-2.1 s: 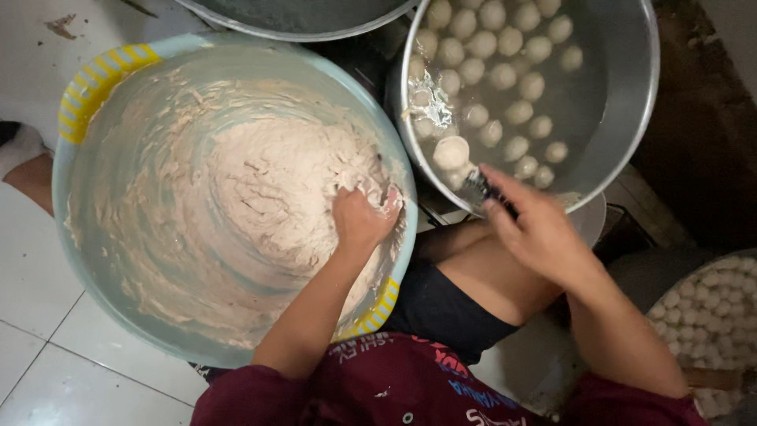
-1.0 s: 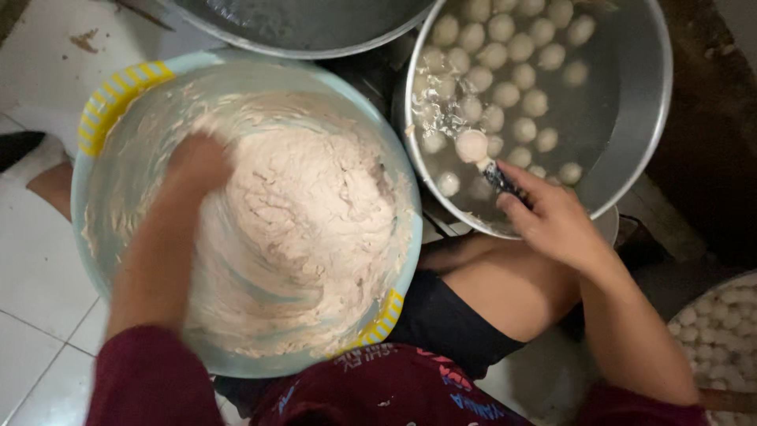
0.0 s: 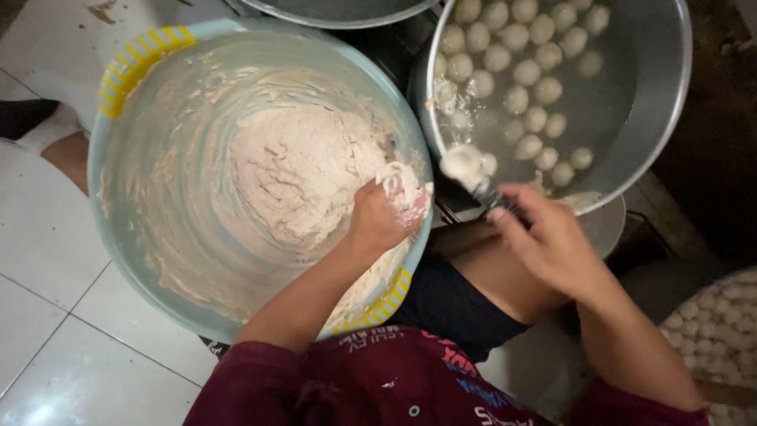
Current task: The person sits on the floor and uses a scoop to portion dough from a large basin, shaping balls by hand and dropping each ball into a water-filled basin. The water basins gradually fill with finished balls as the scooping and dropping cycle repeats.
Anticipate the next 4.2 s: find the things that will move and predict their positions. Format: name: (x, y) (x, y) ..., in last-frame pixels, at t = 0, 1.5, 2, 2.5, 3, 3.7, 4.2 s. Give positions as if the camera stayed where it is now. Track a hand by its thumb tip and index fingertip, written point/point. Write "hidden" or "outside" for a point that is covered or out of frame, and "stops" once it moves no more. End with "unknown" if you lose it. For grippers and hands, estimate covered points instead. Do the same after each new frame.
small scoop with black handle: (483, 187) (449, 201) (512, 138) (444, 194) (485, 121) (443, 196) (507, 141)
pale dough mass: (310, 175) (308, 157) (309, 158) (307, 161) stops
left hand: (424, 201)/(419, 194) (426, 179)/(416, 162) (420, 172)/(406, 178) (427, 187)/(407, 183) (409, 173)/(399, 177) (428, 190)/(413, 182) (412, 177)/(402, 180)
right hand: (498, 217)/(498, 192) (478, 227)/(459, 199) (519, 170)/(518, 137) (471, 221)/(452, 194) (498, 145)/(499, 112) (471, 222)/(453, 193) (517, 179)/(512, 143)

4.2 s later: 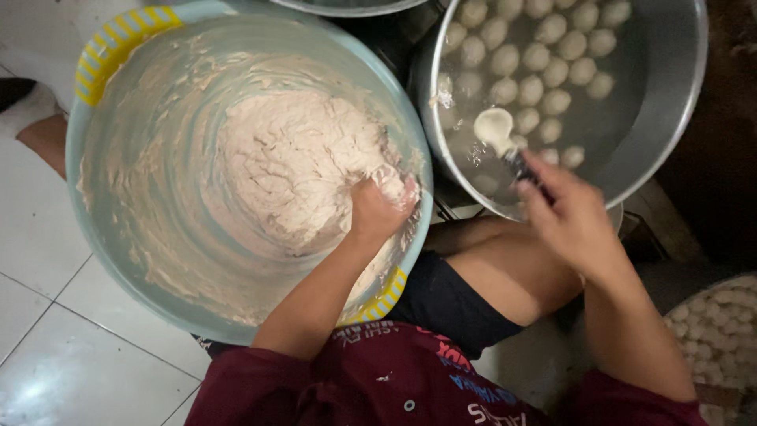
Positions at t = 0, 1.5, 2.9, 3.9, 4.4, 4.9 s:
small scoop with black handle: (510, 150) (452, 197) (484, 174) (440, 212) (489, 139) (438, 209)
pale dough mass: (303, 166) (296, 166) (298, 174) (299, 171) (296, 183) (289, 176)
left hand: (410, 181)/(399, 183) (430, 190)/(417, 185) (399, 188)/(375, 190) (365, 185)/(323, 179) (374, 213)/(363, 191) (421, 203)/(410, 189)
right hand: (518, 190)/(515, 152) (478, 230)/(472, 197) (501, 212)/(494, 172) (471, 233)/(450, 210) (500, 172)/(510, 140) (464, 245)/(457, 209)

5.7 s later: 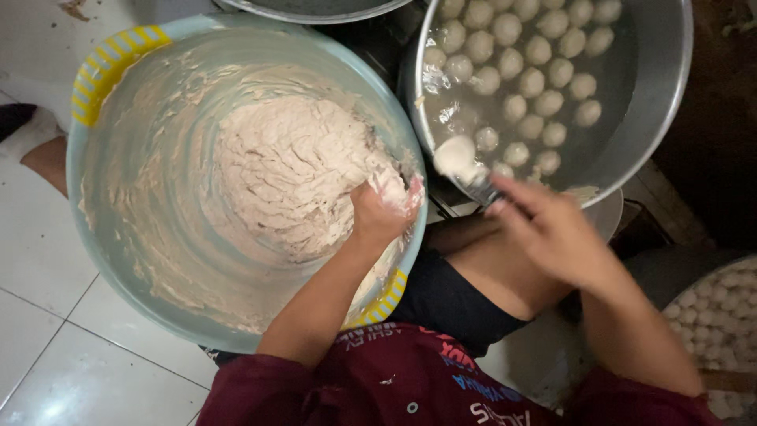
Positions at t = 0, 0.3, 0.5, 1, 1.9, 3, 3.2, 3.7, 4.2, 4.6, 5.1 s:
small scoop with black handle: (475, 180) (439, 207) (449, 194) (493, 159) (482, 135) (484, 164) (503, 146) (439, 213) (503, 143) (441, 202) (484, 158)
pale dough mass: (298, 174) (299, 173) (297, 173) (295, 172) (302, 182) (304, 186) (301, 184) (300, 182) (302, 181) (298, 178) (311, 182)
left hand: (415, 183)/(400, 183) (428, 194)/(414, 190) (408, 181)/(393, 178) (407, 181)/(399, 190) (388, 186)/(372, 182) (401, 187)/(389, 188) (407, 189)/(402, 193) (427, 204)/(414, 196) (402, 186)/(399, 189) (427, 194)/(416, 189) (300, 143)/(270, 158)
right hand: (501, 209)/(495, 173) (466, 235)/(451, 199) (481, 226)/(463, 191) (509, 195)/(506, 159) (500, 167)/(500, 135) (506, 195)/(501, 158) (517, 181)/(516, 149) (467, 240)/(448, 211) (516, 174)/(516, 136) (466, 237)/(455, 194) (500, 190)/(490, 152)

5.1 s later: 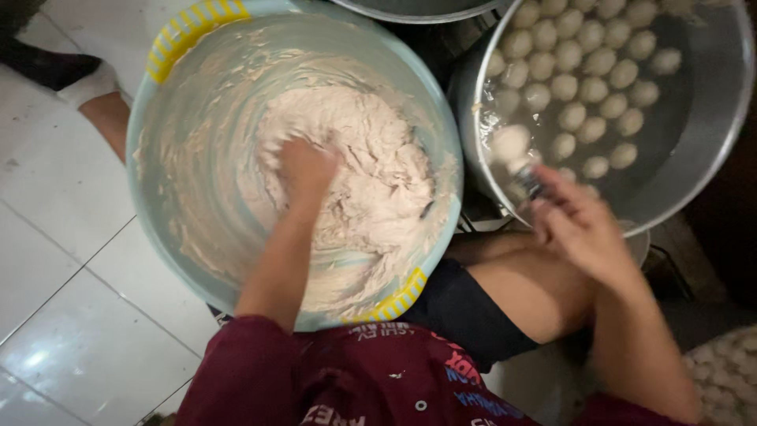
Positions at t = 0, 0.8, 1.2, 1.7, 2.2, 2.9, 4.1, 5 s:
small scoop with black handle: (525, 173) (479, 214) (493, 203) (502, 206) (500, 201) (476, 214) (531, 179) (553, 164)
pale dough mass: (345, 172) (332, 164) stops
left hand: (343, 131)/(310, 142) (457, 203)/(441, 200) (436, 186)/(415, 198) (451, 193)/(437, 195) (442, 193)/(430, 188) (465, 202)/(453, 194) (458, 191)/(450, 186) (441, 188)/(434, 186)
right hand: (537, 206)/(531, 168) (505, 247)/(502, 218) (514, 236)/(505, 202) (524, 237)/(520, 199) (522, 235)/(510, 198) (499, 252)/(496, 216) (543, 216)/(534, 195) (559, 201)/(564, 168)

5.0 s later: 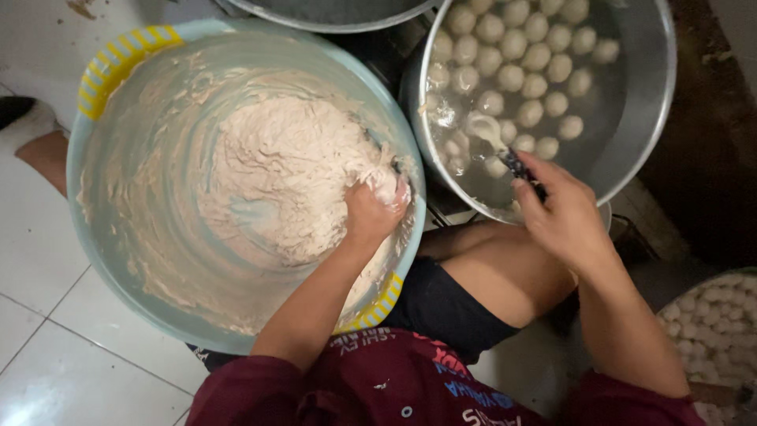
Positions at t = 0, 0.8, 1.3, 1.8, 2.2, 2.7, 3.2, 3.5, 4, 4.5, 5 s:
small scoop with black handle: (504, 151) (469, 179) (515, 133) (434, 213) (485, 162) (440, 208) (480, 179) (513, 144) (437, 216) (492, 151) (438, 212)
left hand: (404, 187)/(398, 186) (308, 182)/(297, 197) (411, 189)/(409, 183) (427, 201)/(416, 192) (401, 182)/(389, 179) (427, 196)/(420, 186) (397, 187)/(385, 189) (410, 185)/(399, 194) (423, 204)/(410, 196) (400, 187)/(390, 192) (424, 199)/(416, 191)
right hand: (514, 186)/(514, 154) (494, 207)/(478, 177) (518, 168)/(524, 142) (462, 239)/(446, 211) (510, 194)/(503, 158) (465, 237)/(454, 198) (504, 208)/(488, 177) (523, 179)/(521, 144) (463, 247)/(446, 214) (506, 173)/(510, 142) (461, 245)/(454, 211)

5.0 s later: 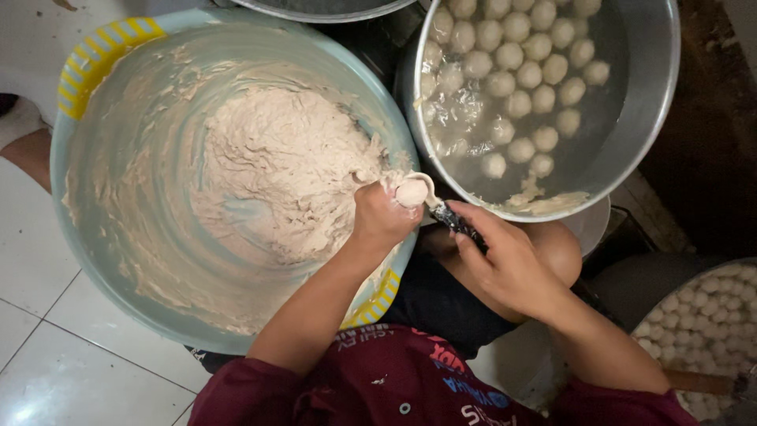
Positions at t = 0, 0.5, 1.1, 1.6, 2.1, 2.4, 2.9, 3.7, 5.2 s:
small scoop with black handle: (436, 207) (456, 180) (512, 115) (431, 208) (485, 144) (447, 195) (515, 135) (512, 147) outside
wire skimmer with wooden handle: (710, 383) (710, 383) (710, 383) (710, 383) (710, 383) (710, 383) (710, 383) (710, 383) outside
pale dough mass: (289, 169) (305, 175) (286, 170) (287, 170) (290, 170) (289, 168) (302, 176) (303, 194) (263, 221)
left hand: (422, 193)/(414, 185) (325, 126)/(300, 134) (408, 176)/(404, 179) (420, 195)/(407, 186) (404, 177)/(397, 182) (430, 186)/(417, 178) (246, 140)/(229, 132) (273, 212)/(257, 199) (276, 233)/(297, 230)
right hand: (460, 240)/(453, 206) (480, 204)/(464, 179) (515, 148)/(521, 124) (458, 236)/(443, 208) (496, 161)/(494, 127) (474, 231)/(466, 194) (522, 177)/(525, 140) (528, 174)/(536, 153) outside

